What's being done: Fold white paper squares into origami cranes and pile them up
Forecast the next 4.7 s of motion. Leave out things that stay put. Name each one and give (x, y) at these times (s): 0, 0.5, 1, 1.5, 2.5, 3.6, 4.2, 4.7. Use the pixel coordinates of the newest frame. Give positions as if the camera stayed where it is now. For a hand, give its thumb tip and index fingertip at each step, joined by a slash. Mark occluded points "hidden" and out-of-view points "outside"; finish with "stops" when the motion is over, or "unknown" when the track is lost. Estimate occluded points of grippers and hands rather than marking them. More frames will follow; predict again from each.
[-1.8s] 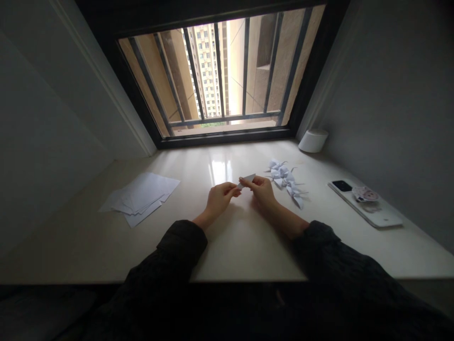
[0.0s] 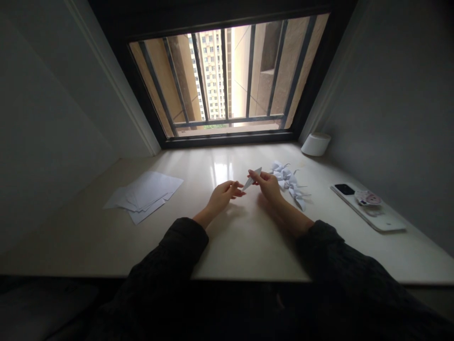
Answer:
partly folded white paper crane: (252, 179) (242, 193) (231, 180) (231, 179) (231, 179) (236, 178) (243, 178) (244, 177)
left hand: (239, 182)/(243, 187) (238, 183)/(239, 187) (225, 175)/(226, 178) (236, 182)/(236, 182) (236, 183)/(236, 182) (238, 183)/(239, 181) (241, 186)/(239, 177) (240, 185)/(239, 182)
right hand: (250, 172)/(248, 178) (237, 192)/(237, 196) (238, 185)/(236, 183) (240, 183)/(239, 184) (240, 186)/(241, 184) (240, 184)/(242, 186) (242, 182)/(240, 182) (242, 182)/(239, 182)

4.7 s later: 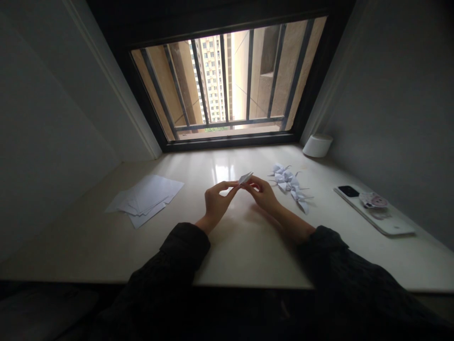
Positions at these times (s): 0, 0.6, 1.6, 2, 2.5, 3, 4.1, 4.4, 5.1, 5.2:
partly folded white paper crane: (245, 180) (240, 182) (237, 185) (237, 185) (236, 185) (234, 185) (235, 188) (238, 191) stops
left hand: (240, 188)/(240, 185) (239, 186)/(239, 180) (238, 186)/(238, 186) (239, 187)/(239, 189) (238, 186)/(237, 190) (234, 182)/(235, 187) (234, 183)/(235, 187) (238, 185)/(238, 192) (241, 189)/(241, 195) (241, 188)/(241, 195)
right hand: (242, 184)/(240, 184) (241, 184)/(242, 188) (238, 190)/(239, 189) (239, 191)/(239, 190) (238, 191)/(239, 191) (237, 192)/(238, 197) (236, 199)/(235, 189) (237, 195)/(238, 191) (236, 199)/(238, 197) (237, 198)/(239, 198)

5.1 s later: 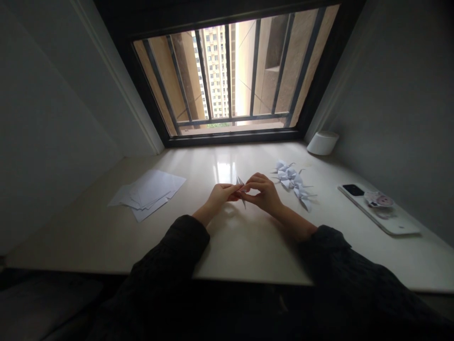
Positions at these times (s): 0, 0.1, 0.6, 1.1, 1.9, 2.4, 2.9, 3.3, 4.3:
partly folded white paper crane: (241, 189) (241, 190) (239, 187) (242, 185) (242, 182) (242, 184) (241, 184) (239, 182) (238, 179)
right hand: (238, 195)/(240, 193) (238, 194)/(240, 194) (239, 191)/(239, 188) (241, 185)/(244, 188) (244, 181)/(244, 179) (243, 182)/(244, 182) (244, 184)/(242, 182) (242, 182)/(242, 185) (242, 184)/(244, 186)

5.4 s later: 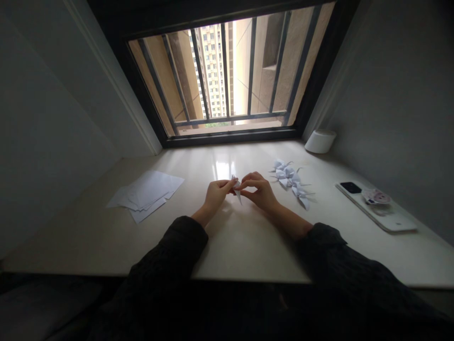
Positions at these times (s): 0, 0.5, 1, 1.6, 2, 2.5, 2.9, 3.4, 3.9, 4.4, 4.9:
left hand: (237, 180)/(238, 188) (239, 180)/(240, 187) (235, 178)/(237, 181) (235, 179)/(238, 180) (237, 179)/(239, 180) (237, 179)/(239, 181) (237, 179)/(238, 182) (235, 179)/(234, 175) (233, 177)/(234, 178) stops
right hand: (236, 192)/(236, 190) (239, 188)/(238, 190) (238, 187)/(235, 186) (240, 183)/(239, 183) (241, 181)/(242, 180) (239, 182)/(240, 182) (239, 183)/(241, 180) (239, 184)/(237, 180) stops

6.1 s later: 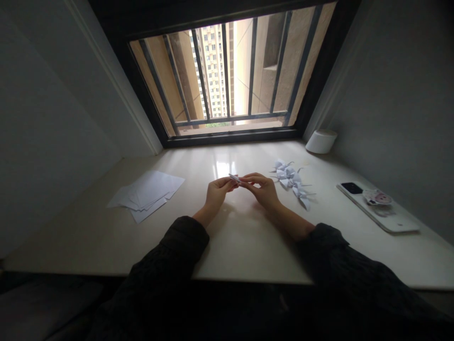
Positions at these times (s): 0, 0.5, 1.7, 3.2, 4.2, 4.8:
left hand: (237, 180)/(238, 178) (238, 181)/(239, 179) (234, 183)/(236, 175) (238, 184)/(238, 180) (238, 183)/(237, 179) (237, 181)/(233, 170)

